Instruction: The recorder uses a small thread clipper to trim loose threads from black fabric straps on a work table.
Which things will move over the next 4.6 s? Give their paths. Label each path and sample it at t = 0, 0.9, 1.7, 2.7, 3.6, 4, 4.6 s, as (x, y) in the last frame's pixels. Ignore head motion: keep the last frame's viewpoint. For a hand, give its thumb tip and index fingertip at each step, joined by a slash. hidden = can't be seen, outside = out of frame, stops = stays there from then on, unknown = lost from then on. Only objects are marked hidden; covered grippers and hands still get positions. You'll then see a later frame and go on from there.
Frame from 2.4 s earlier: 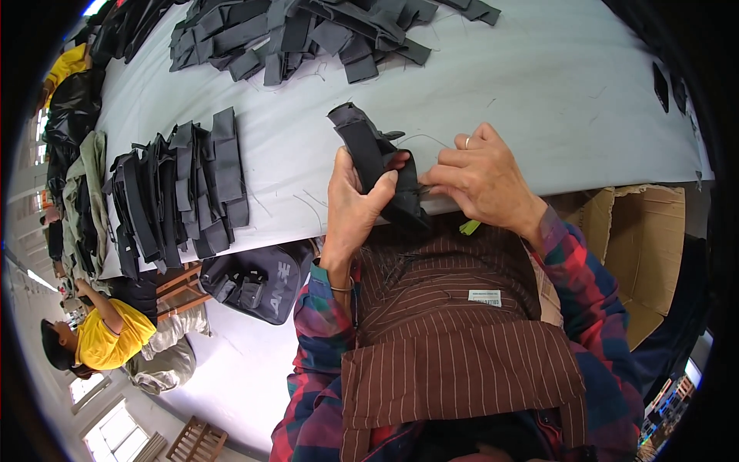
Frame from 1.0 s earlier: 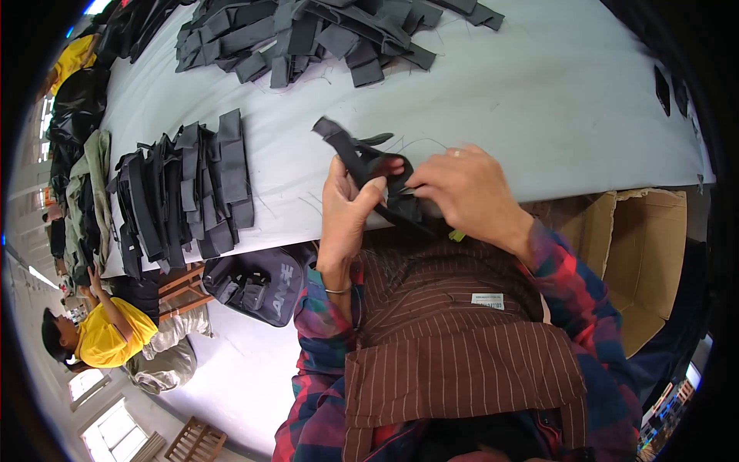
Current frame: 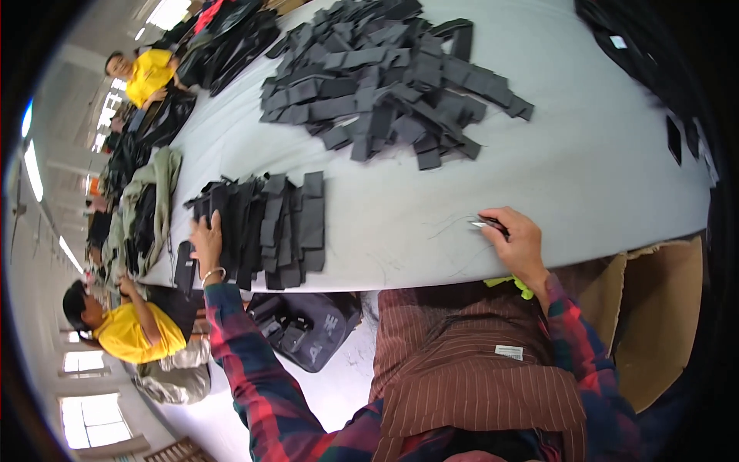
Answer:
black fabric strap: (436, 120) (401, 127) (348, 174) (430, 251) (438, 260) (447, 266) (444, 267)
thread clipper with green ribbon: (490, 224) (501, 223) hidden (464, 228) (482, 249) (478, 244) (479, 220)
left hand: (213, 215)/(198, 213) (401, 123)/(404, 122) (348, 170)/(355, 158) (438, 266)/(439, 257) (435, 285)/(435, 261) (446, 289)/(442, 261) (445, 292)/(437, 254)
right hand: (487, 228)/(487, 215) (489, 230)/(490, 216) (369, 124)/(363, 117) (453, 244)/(455, 208) (483, 253)/(478, 236) (479, 246)/(476, 233) (474, 225)/(474, 211)

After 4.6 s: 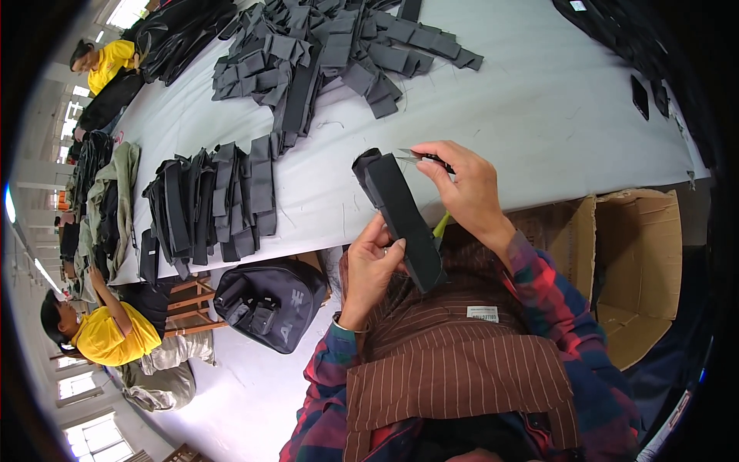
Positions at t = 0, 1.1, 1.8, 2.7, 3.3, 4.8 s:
black fabric strap: (401, 217) (368, 204) (368, 204) (351, 203) (353, 203) (385, 179)
thread clipper with green ribbon: (427, 159) (425, 215) (427, 216) (432, 223) (438, 222) (462, 164)
left hand: (403, 240)/(391, 203) (369, 220)/(351, 189) (370, 218)/(353, 187) (354, 215)/(340, 193) (356, 216)/(339, 192) (394, 220)/(397, 205)
right hand: (423, 164)/(421, 151) (428, 219)/(426, 208) (430, 220)/(427, 210) (442, 226)/(442, 215) (442, 228)/(444, 219) (441, 172)/(426, 172)

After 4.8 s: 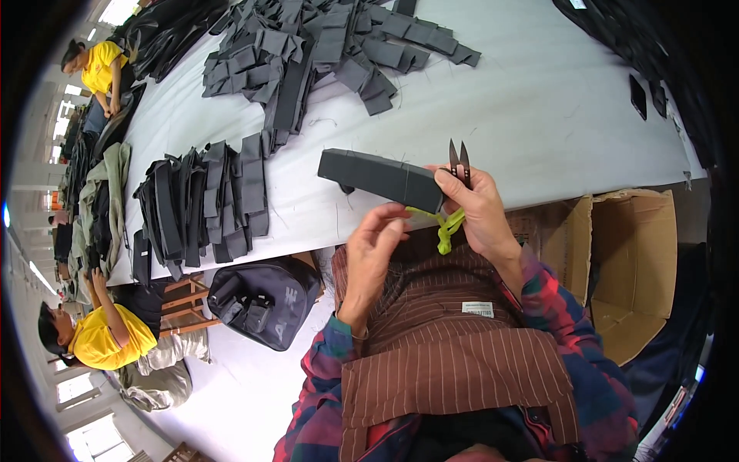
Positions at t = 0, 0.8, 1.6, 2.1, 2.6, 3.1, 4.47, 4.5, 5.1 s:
black fabric strap: (381, 179) (358, 174) (382, 191) (384, 190) (384, 197) (402, 226) (382, 208) (382, 209) (388, 221)
thread clipper with green ribbon: (460, 165) (434, 187) (423, 189) (421, 192) (407, 218) (442, 188) (461, 175) (455, 178) (432, 188)
left hand: (389, 221)/(393, 205) (389, 228)/(363, 169) (402, 248)/(385, 176) (404, 247)/(386, 177) (400, 223)/(370, 184) (408, 237)/(384, 206) (373, 215)/(378, 208) (372, 215)/(378, 209) (372, 215)/(391, 207)
right hand: (438, 173)/(423, 173) (424, 204)/(420, 179) (425, 193)/(417, 179) (424, 197)/(423, 186) (416, 223)/(396, 192) (415, 191)/(421, 194) (453, 177)/(450, 163) (447, 183)/(444, 168) (427, 195)/(424, 182)

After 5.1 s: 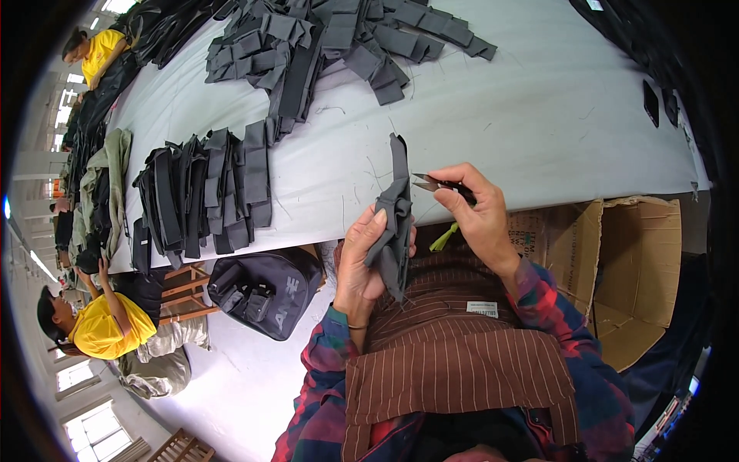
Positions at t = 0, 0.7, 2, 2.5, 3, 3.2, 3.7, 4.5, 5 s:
black fabric strap: (395, 217) (399, 214) (408, 218) (409, 222) (409, 220) (405, 214) (413, 209) (414, 202) (384, 170)
thread clipper with green ribbon: (442, 185) (451, 182) (436, 222) (434, 230) (434, 227) (432, 217) (419, 210) (422, 211) (434, 204)
left hand: (379, 211)/(399, 203) (387, 213)/(398, 205) (398, 229)/(401, 228) (397, 232)/(401, 232) (398, 232)/(402, 231) (400, 230)/(398, 230) (404, 235)/(396, 225) (400, 230)/(394, 219) (375, 223)/(366, 219)
right hand: (436, 192)/(433, 178) (439, 189)/(441, 176) (445, 225)/(439, 216) (443, 234)/(440, 223) (441, 231)/(442, 222) (438, 224)/(435, 211) (427, 214)/(423, 202) (430, 211)/(432, 205) (431, 211)/(432, 192)

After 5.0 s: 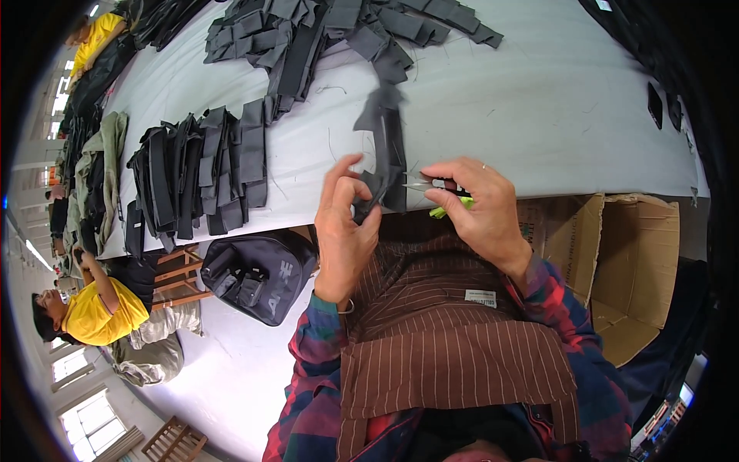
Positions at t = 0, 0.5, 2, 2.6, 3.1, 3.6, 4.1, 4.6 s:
black fabric strap: (385, 150) (409, 160) (394, 159) (390, 159) (412, 160) (404, 165) (407, 186) (392, 167)
thread clipper with green ribbon: (435, 186) (429, 189) (420, 199) (427, 196) (396, 198) (438, 176) (453, 231) (434, 194)
left hand: (373, 205)/(364, 200) (387, 209)/(375, 201) (392, 205)/(381, 209) (388, 204)/(382, 213) (397, 208)/(389, 214) (381, 192)/(386, 185) (394, 207)/(395, 196) (389, 196)/(390, 179)
right hand: (432, 193)/(433, 173) (430, 197)/(428, 180) (419, 206)/(422, 193) (424, 203)/(425, 189) (403, 200)/(407, 194) (426, 191)/(426, 160) (431, 238)/(426, 227) (413, 197)/(419, 199)

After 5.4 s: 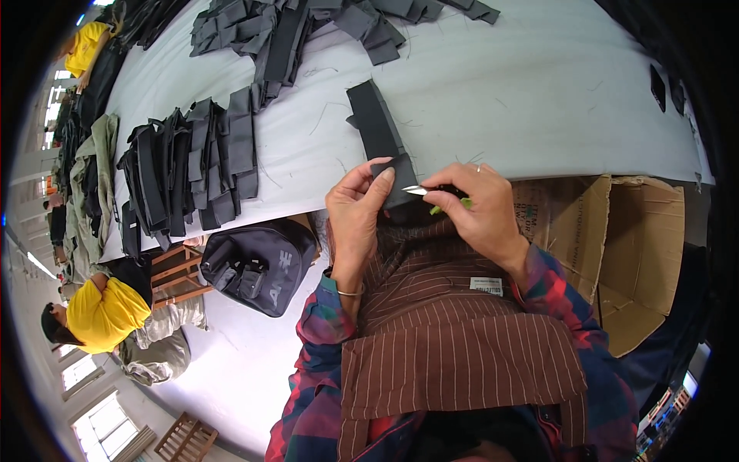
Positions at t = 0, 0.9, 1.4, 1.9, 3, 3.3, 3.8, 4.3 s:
black fabric strap: (385, 148) (410, 251) (411, 250) (406, 251) stops
thread clipper with green ribbon: (433, 191) (436, 168) (427, 186) (423, 189) (424, 215) (411, 188) (408, 191) (417, 184)
left hand: (390, 171)/(388, 158) (381, 189)/(398, 173) (381, 191)/(396, 186) (361, 188)/(392, 194) (358, 190)/(383, 193) (360, 189)/(387, 194) (356, 189)/(385, 193) (361, 190)/(380, 198)
right hand: (429, 199)/(429, 188) (439, 176)/(433, 154) (437, 191)/(432, 176) (436, 191)/(430, 180) (419, 220)/(413, 205) (417, 199)/(412, 178) (418, 202)/(398, 182) (427, 199)/(393, 186)

